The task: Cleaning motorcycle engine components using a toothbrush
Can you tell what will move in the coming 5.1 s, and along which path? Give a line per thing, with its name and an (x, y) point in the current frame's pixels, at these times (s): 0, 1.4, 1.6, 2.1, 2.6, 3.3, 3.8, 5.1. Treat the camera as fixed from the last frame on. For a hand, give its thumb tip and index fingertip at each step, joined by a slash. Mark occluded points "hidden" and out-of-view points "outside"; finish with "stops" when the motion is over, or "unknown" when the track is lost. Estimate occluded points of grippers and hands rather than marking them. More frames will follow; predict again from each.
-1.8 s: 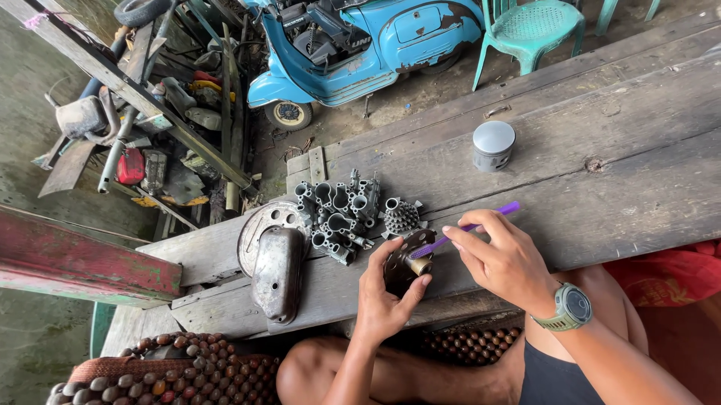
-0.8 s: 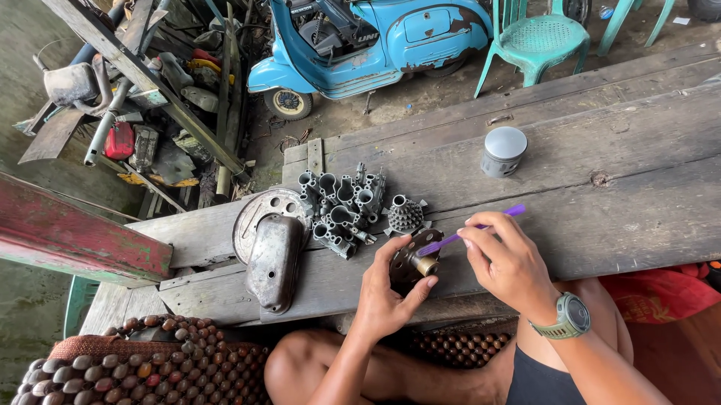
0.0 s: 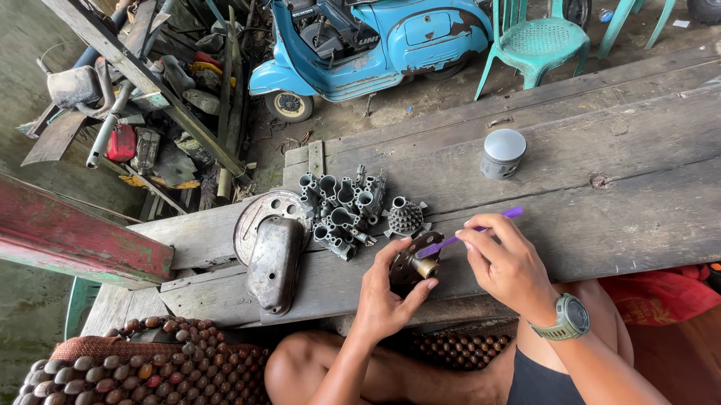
left hand: (431, 283)/(406, 241) (433, 286)/(391, 250) (432, 284)/(403, 242) (429, 281)/(396, 243) (433, 287)/(398, 252) stops

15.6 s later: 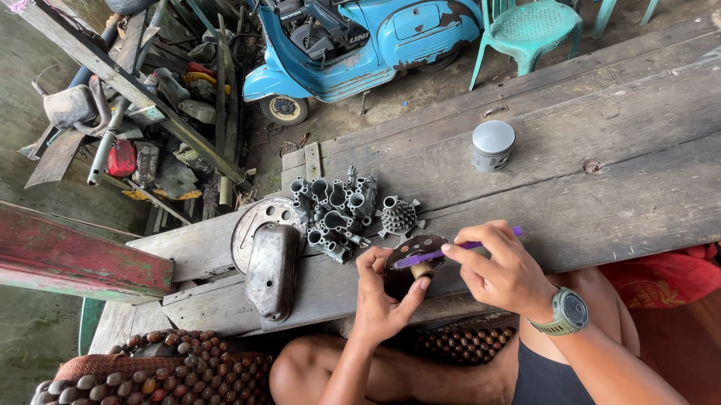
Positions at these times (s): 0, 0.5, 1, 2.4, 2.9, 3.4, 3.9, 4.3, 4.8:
left hand: (423, 283)/(389, 254) (421, 283)/(386, 258) (422, 282)/(385, 261) (425, 280)/(404, 242) (424, 280)/(401, 242) (431, 286)/(405, 245) (434, 289)/(405, 250) (432, 285)/(398, 240) (432, 284)/(393, 237)
right hand: (469, 251)/(447, 247) (470, 251)/(448, 248) (472, 244)/(451, 243) (470, 247)/(452, 243) (473, 242)/(458, 236) (477, 240)/(460, 237) (478, 238)/(463, 235) (469, 241)/(458, 240) (467, 242)/(461, 241)

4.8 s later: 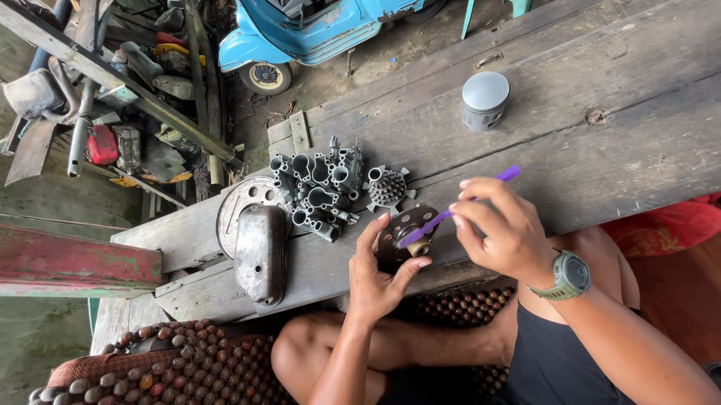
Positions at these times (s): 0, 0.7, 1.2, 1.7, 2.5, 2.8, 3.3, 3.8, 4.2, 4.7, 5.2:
purple toothbrush: (460, 207) (458, 208) (469, 198) (468, 198) (457, 205) (454, 213) (455, 210) (469, 198) (462, 205) (478, 189) (467, 198)
perforated metal disc with brass shaft: (408, 236) (412, 237) (412, 240) (415, 246) (414, 247) (415, 249) (417, 250) (416, 248) (416, 247) (415, 247) (411, 244)
left hand: (425, 260)/(381, 213) (429, 263)/(380, 212) (428, 265)/(384, 212) (429, 271)/(388, 214) (429, 270)/(389, 214) (429, 273)/(389, 216) (431, 275)/(395, 217) (425, 272)/(386, 216) (427, 272)/(390, 216) (426, 271)/(386, 215) (424, 267)/(382, 213)
right hand: (461, 214)/(453, 214) (459, 215)/(450, 215) (469, 204)/(463, 203) (467, 202)/(464, 210) (460, 212)/(453, 223) (457, 216)/(447, 222) (459, 215)/(448, 222) (473, 204)/(462, 203) (465, 209)/(450, 208) (477, 193)/(465, 191) (468, 200)/(455, 205)

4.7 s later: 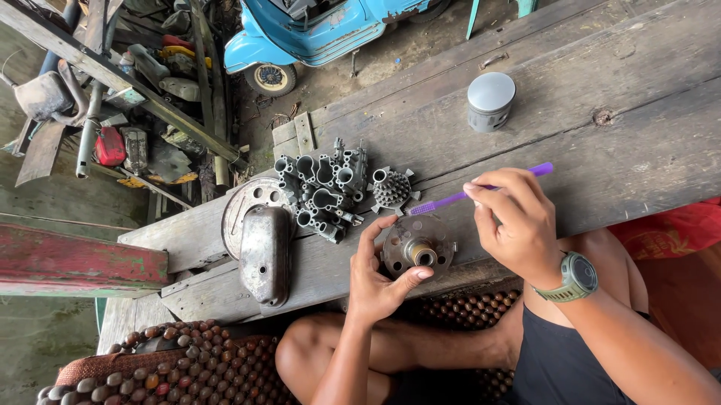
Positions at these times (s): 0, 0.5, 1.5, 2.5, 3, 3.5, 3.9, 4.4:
purple toothbrush: (481, 189) (470, 198) (476, 194) (462, 206) (459, 207) (475, 194) (470, 195) (477, 196)
perforated metal disc with brass shaft: (418, 247) (414, 244) (408, 235) (409, 237) (411, 237) (410, 238) (408, 234) (398, 229)
left hand: (429, 271)/(389, 215) (427, 267)/(385, 214) (426, 260)/(373, 219) (427, 261)/(376, 226) (425, 261)/(379, 228) (421, 261)/(377, 231) (419, 255)/(374, 218) (400, 248)/(366, 211)
right hand: (481, 193)/(468, 191) (472, 200)/(458, 205) (477, 197)/(470, 198) (465, 207)/(455, 214) (463, 210)/(450, 214) (477, 201)/(465, 196) (472, 197)/(456, 195) (474, 201)/(462, 203)

